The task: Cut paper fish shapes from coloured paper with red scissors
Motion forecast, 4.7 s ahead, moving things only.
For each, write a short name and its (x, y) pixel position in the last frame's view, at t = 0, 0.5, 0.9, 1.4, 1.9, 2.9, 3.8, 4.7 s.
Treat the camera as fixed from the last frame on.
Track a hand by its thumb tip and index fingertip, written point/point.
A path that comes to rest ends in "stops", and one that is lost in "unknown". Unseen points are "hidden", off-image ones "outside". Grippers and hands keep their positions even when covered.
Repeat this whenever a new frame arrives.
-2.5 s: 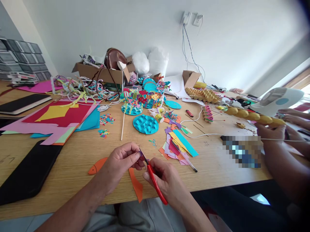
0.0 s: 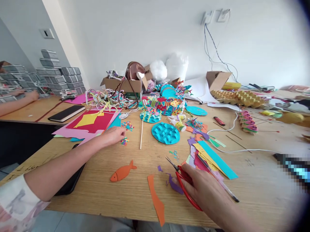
red-handled scissors: (183, 181) (193, 187) (192, 187) (179, 164) (180, 163) (173, 189) (176, 195) (176, 195)
tiny purple paper piece: (159, 168) (159, 168) (160, 168) (166, 165) (167, 164) (168, 159) (167, 163) (165, 163)
left hand: (127, 137)/(127, 134) (158, 167)/(161, 170) (157, 165)/(159, 167) (171, 167)/(166, 162) (167, 163)/(166, 171) (171, 160)/(169, 164) (168, 159)/(168, 164) (167, 165)/(167, 171)
right hand: (178, 174)/(181, 180) (183, 179)/(193, 190) (183, 180)/(193, 191) (169, 165)/(174, 164) (167, 162)/(174, 161) (165, 179)/(173, 189) (165, 182)/(179, 198) (163, 184)/(176, 198)

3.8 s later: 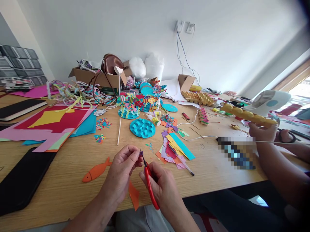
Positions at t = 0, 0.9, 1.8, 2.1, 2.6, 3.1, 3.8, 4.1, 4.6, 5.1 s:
red-handled scissors: (149, 180) (148, 180) (151, 184) (150, 183) (150, 184) (151, 184) (155, 173) (149, 162) (151, 160) (150, 165)
tiny purple paper piece: (141, 154) (140, 154) (138, 158) (138, 157) (139, 159) (139, 159) (137, 159) (139, 163) (140, 162) (137, 160)
left hand: (142, 150)/(142, 155) (142, 155)/(141, 160) (139, 158)/(140, 161) (138, 155)/(138, 160) (139, 159)/(139, 165) (139, 159)/(139, 164) (138, 158)/(138, 164) (140, 162)/(139, 170) (141, 162)/(140, 168) (139, 159)/(137, 164)
right hand: (140, 171)/(151, 182) (138, 173)/(148, 183) (139, 178)/(152, 187) (139, 177)/(151, 186) (138, 178)/(150, 186) (139, 179)/(153, 187) (142, 171)/(149, 173) (142, 164)/(144, 162) (138, 160)/(146, 160) (139, 163)/(147, 167)

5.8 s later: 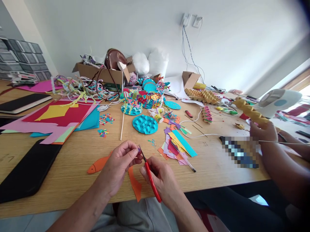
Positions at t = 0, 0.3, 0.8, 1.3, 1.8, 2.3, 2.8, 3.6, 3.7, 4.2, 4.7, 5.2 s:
red-handled scissors: (150, 174) (150, 174) (151, 172) (157, 167) (164, 160) (179, 165) (178, 165) (168, 154) (168, 153) (167, 180) stops
tiny purple paper piece: (139, 150) (139, 150) (136, 150) (102, 129) hidden hidden hidden hidden hidden hidden hidden hidden
purple paper scrap: hidden hidden hidden (152, 168) (152, 168) (152, 168) (156, 160) (151, 154) (153, 153) (150, 148) (154, 153) (154, 155)
left hand: (140, 149)/(139, 154) (141, 150)/(139, 153) (137, 149)/(135, 153) (101, 130)/(99, 133) (103, 129)/(103, 131) (152, 168)/(153, 169) (156, 156)/(157, 158) (156, 147)/(154, 150) (153, 149)/(152, 151) (151, 148)/(151, 152) (157, 152)/(155, 157) (156, 154)/(156, 158)
right hand: (139, 168)/(150, 176) (139, 168)/(151, 176) (141, 166)/(150, 175) (148, 162)/(156, 169) (154, 156)/(159, 162) (167, 161)/(172, 166) (166, 161)/(172, 166) (155, 153)/(161, 152) (156, 151)/(161, 151) (157, 172)/(167, 182) (155, 168)/(164, 178) (156, 169)/(166, 181)

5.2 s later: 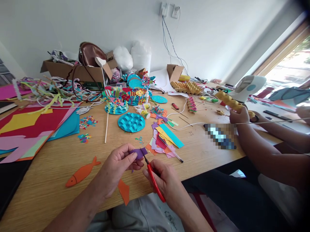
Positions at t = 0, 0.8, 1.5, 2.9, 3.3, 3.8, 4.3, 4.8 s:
red-handled scissors: (153, 175) (153, 181) (153, 178) (161, 160) (153, 155) (144, 177) (144, 179) (152, 183)
purple paper scrap: (139, 154) (138, 153) (140, 154) (145, 157) (140, 158) (129, 147) (133, 149) (143, 155)
left hand: (140, 153)/(141, 157) (141, 154)/(141, 158) (140, 154)/(141, 157) (145, 157)/(145, 164) (141, 160)/(143, 162) (130, 149)/(130, 149) (133, 152)/(133, 153) (144, 157)/(144, 159)
right hand: (141, 168)/(153, 178) (143, 173)/(154, 182) (143, 173)/(156, 181) (148, 161)/(153, 160) (144, 158)/(147, 156) (133, 171)/(143, 178) (133, 171)/(144, 179) (142, 174)/(154, 185)

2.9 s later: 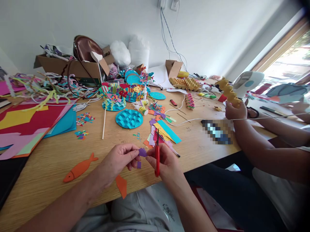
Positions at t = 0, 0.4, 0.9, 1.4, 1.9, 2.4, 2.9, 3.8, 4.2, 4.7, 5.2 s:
red-handled scissors: (157, 155) (150, 150) (141, 172) (141, 173) (149, 177) (164, 182) (144, 151) (134, 170) stops
purple paper scrap: (142, 153) (137, 153) (125, 142) (129, 145) (140, 151) (146, 157) (134, 158) (123, 147) (124, 147) (124, 148) (121, 147)
left hand: (142, 152)/(142, 159) (138, 156)/(140, 157) (126, 144)/(127, 145) (130, 147)/(130, 148) (141, 152)/(141, 154) (148, 160)/(148, 161) (136, 160)/(138, 163) (126, 147)/(126, 153) (126, 148)/(126, 154) (124, 147)/(124, 152) (122, 145)/(121, 149)
right hand: (145, 156)/(150, 155) (141, 154)/(144, 151) (130, 165)/(140, 172) (130, 166)/(141, 173) (139, 169)/(151, 179) (151, 172)/(157, 181) (135, 153)/(140, 152) (124, 164)/(135, 169) (124, 165)/(137, 170) (127, 166)/(140, 172) (125, 166)/(139, 171)

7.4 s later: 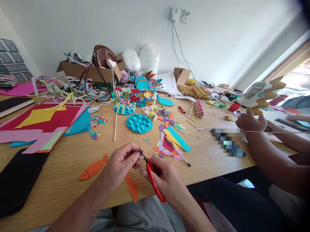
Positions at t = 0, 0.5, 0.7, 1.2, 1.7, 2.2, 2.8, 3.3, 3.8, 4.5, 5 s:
red-handled scissors: (152, 175) (153, 177) (153, 177) (152, 174) (151, 175) (151, 174) (151, 177) (151, 176) (152, 178) (152, 177) (147, 156)
left hand: (142, 153)/(142, 158) (140, 153)/(140, 157) (139, 152)/(140, 157) (138, 150)/(137, 154) (141, 150)/(141, 152) (142, 151)/(140, 154) (139, 149)/(138, 153) (141, 153)/(139, 157) (140, 154)/(139, 157) (138, 152)/(138, 155) (140, 160)/(141, 162)
right hand: (142, 169)/(153, 176) (141, 171)/(154, 178) (142, 171)/(155, 179) (141, 170)/(153, 177) (139, 167)/(152, 175) (140, 169)/(154, 176) (140, 171)/(154, 178) (139, 171)/(153, 178) (140, 172)/(154, 179) (140, 171)/(154, 179) (144, 160)/(145, 159)

